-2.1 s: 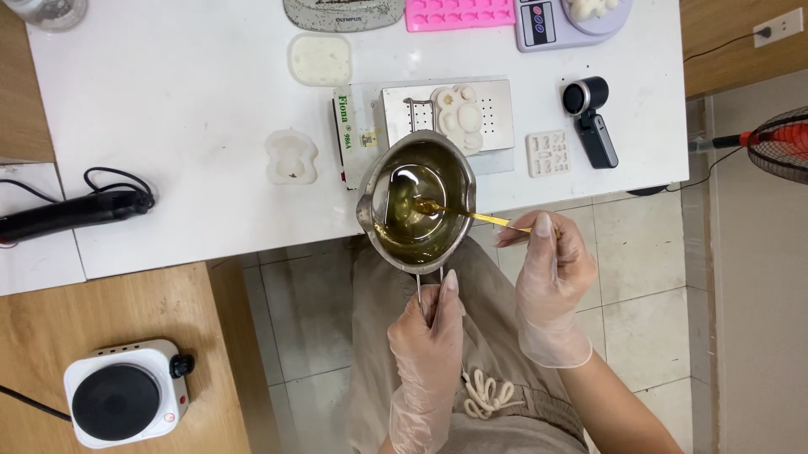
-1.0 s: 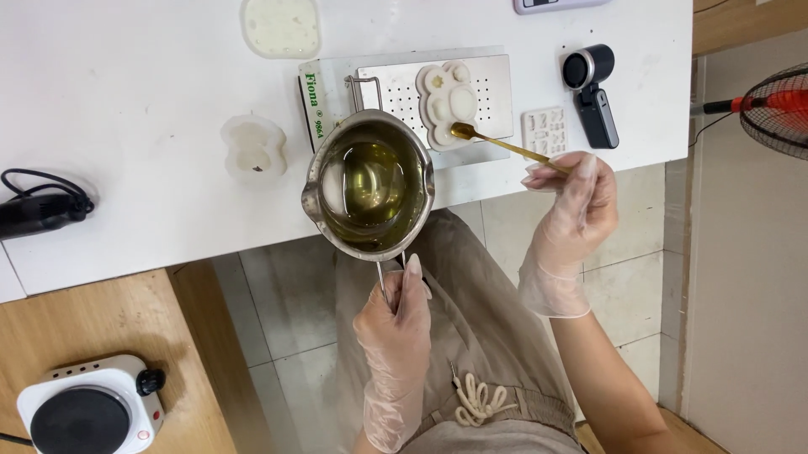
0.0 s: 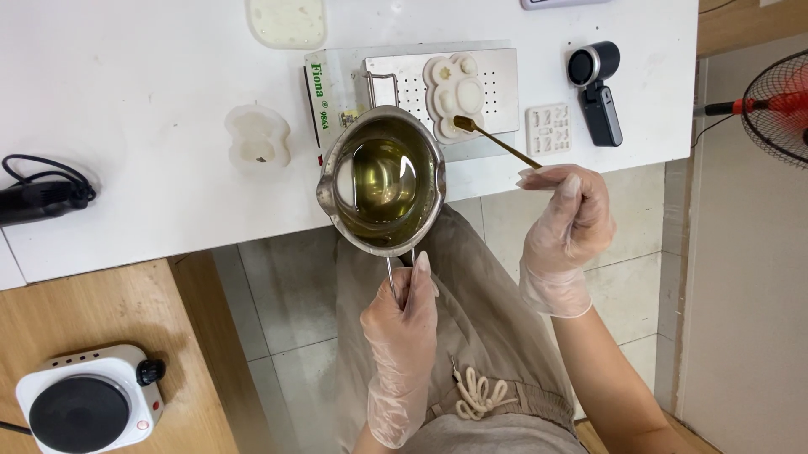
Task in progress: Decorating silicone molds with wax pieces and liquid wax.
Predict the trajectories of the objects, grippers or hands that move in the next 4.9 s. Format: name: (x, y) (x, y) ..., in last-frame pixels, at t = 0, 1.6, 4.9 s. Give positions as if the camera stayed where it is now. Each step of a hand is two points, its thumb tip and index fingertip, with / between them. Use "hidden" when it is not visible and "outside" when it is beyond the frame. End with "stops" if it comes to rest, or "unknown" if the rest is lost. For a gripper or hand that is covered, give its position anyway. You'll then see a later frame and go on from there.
steel melting pot: (383, 182) (134, 344) hidden
long gold spoon: (501, 144) (169, 330) hidden
left hand: (425, 267)/(431, 295) (219, 366)/(258, 383) (364, 198)/(327, 155)
right hand: (570, 178)/(549, 178) (359, 333)/(343, 287) outside

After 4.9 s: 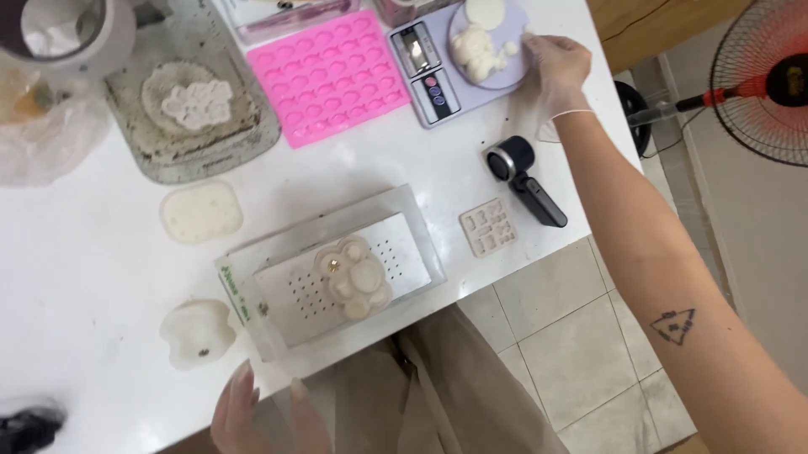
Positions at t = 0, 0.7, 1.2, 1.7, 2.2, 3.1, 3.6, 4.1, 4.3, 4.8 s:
small white wax piece: (528, 37) (546, 36) (419, 365) (395, 391) (387, 357) (369, 319) stops
left hand: (300, 389)/(247, 372) (301, 393)/(244, 379) (377, 431)/(409, 381) (361, 448)/(380, 395) (334, 437)/(346, 378) (339, 419)/(333, 375) stops
right hand: (529, 40)/(538, 37) (550, 36)/(561, 23) (435, 381)/(437, 366) (411, 400)/(403, 370) (399, 366)/(396, 345) (383, 324)/(382, 308) stops

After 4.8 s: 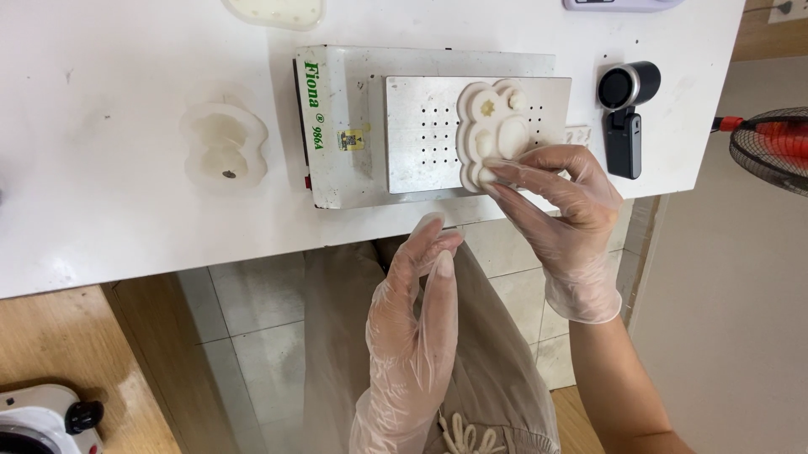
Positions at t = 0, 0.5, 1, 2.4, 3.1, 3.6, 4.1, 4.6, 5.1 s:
left hand: (450, 269)/(439, 222) (459, 228)/(427, 180) (469, 176)/(390, 120) (478, 181)/(420, 118) (465, 171)/(394, 122) (449, 169)/(393, 121) stops
right hand: (485, 193)/(499, 172) (517, 172)/(551, 138) (502, 166)/(554, 104) (487, 181)/(544, 104) (469, 185)/(561, 110) (470, 191)/(487, 175) (468, 190)/(484, 175) stops

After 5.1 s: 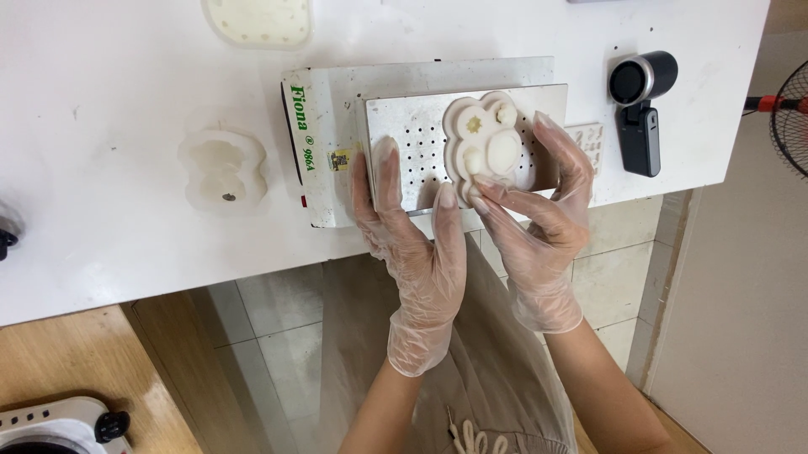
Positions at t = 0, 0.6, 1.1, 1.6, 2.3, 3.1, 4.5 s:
left hand: (454, 193)/(393, 149) (455, 191)/(397, 148) (452, 190)/(396, 146) (454, 190)/(397, 147) (457, 187)/(402, 141) (455, 183)/(402, 138) (493, 184)/(400, 140)
right hand: (466, 204)/(481, 197) (469, 205)/(486, 190) (462, 197)/(479, 188) (460, 198)/(476, 190) (464, 198)/(481, 180) (465, 201)/(486, 173) (501, 191)/(520, 156)

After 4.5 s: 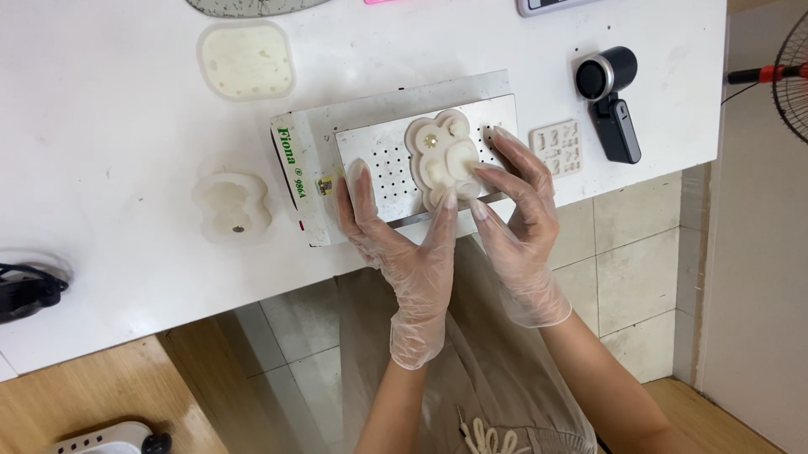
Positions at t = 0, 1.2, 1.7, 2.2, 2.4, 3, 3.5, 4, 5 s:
steel melting pot: hidden hidden hidden outside outside outside outside outside (423, 280)
long gold spoon: hidden hidden hidden hidden hidden outside outside outside (476, 299)
left hand: (458, 199)/(365, 172) (457, 190)/(365, 165) (431, 195)/(367, 166) (415, 257)/(340, 226) (402, 304)/(322, 273) outside outside/(142, 451) outside (480, 369)/(485, 384)
right hand: (465, 205)/(476, 173) (478, 196)/(486, 175) (468, 208)/(464, 192) (473, 199)/(470, 193) (470, 197)/(471, 198) (465, 224)/(468, 193) (513, 251)/(555, 191) (560, 322)/(572, 279) (503, 331)/(518, 314)

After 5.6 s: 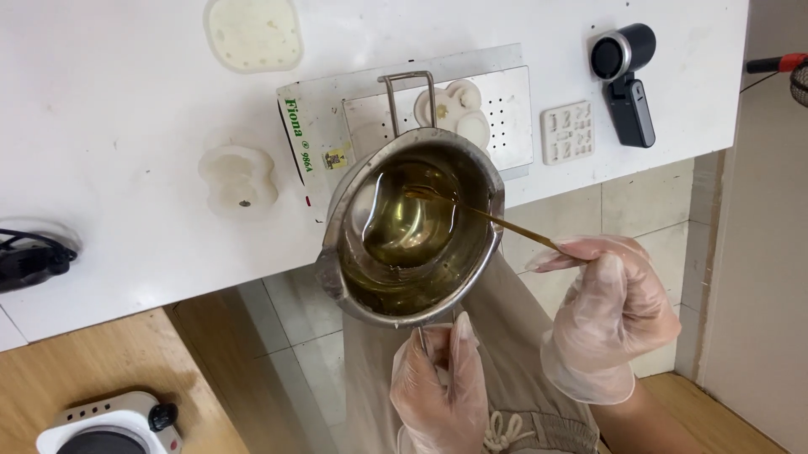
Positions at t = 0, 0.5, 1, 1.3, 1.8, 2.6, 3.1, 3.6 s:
steel melting pot: (412, 228) (412, 226) (370, 229) (345, 234) (355, 233) (355, 234) (358, 238) (359, 261)
long gold spoon: (492, 219) (492, 229) (570, 196) (561, 189) (553, 189) (560, 188) (583, 184) (434, 283)
left hand: (466, 327)/(462, 324) (463, 328)/(458, 327) (435, 326)/(432, 321) (417, 327)/(421, 331) (422, 327)/(426, 337) (420, 328)/(423, 337) (424, 333)/(422, 332) (420, 351)/(426, 363)
right hand: (603, 257)/(575, 250) (607, 236)/(585, 235) (673, 198)/(645, 207) (653, 200)/(626, 198) (644, 209)/(617, 205) (653, 215)/(631, 209) (682, 210)/(655, 205) (528, 291)/(507, 282)

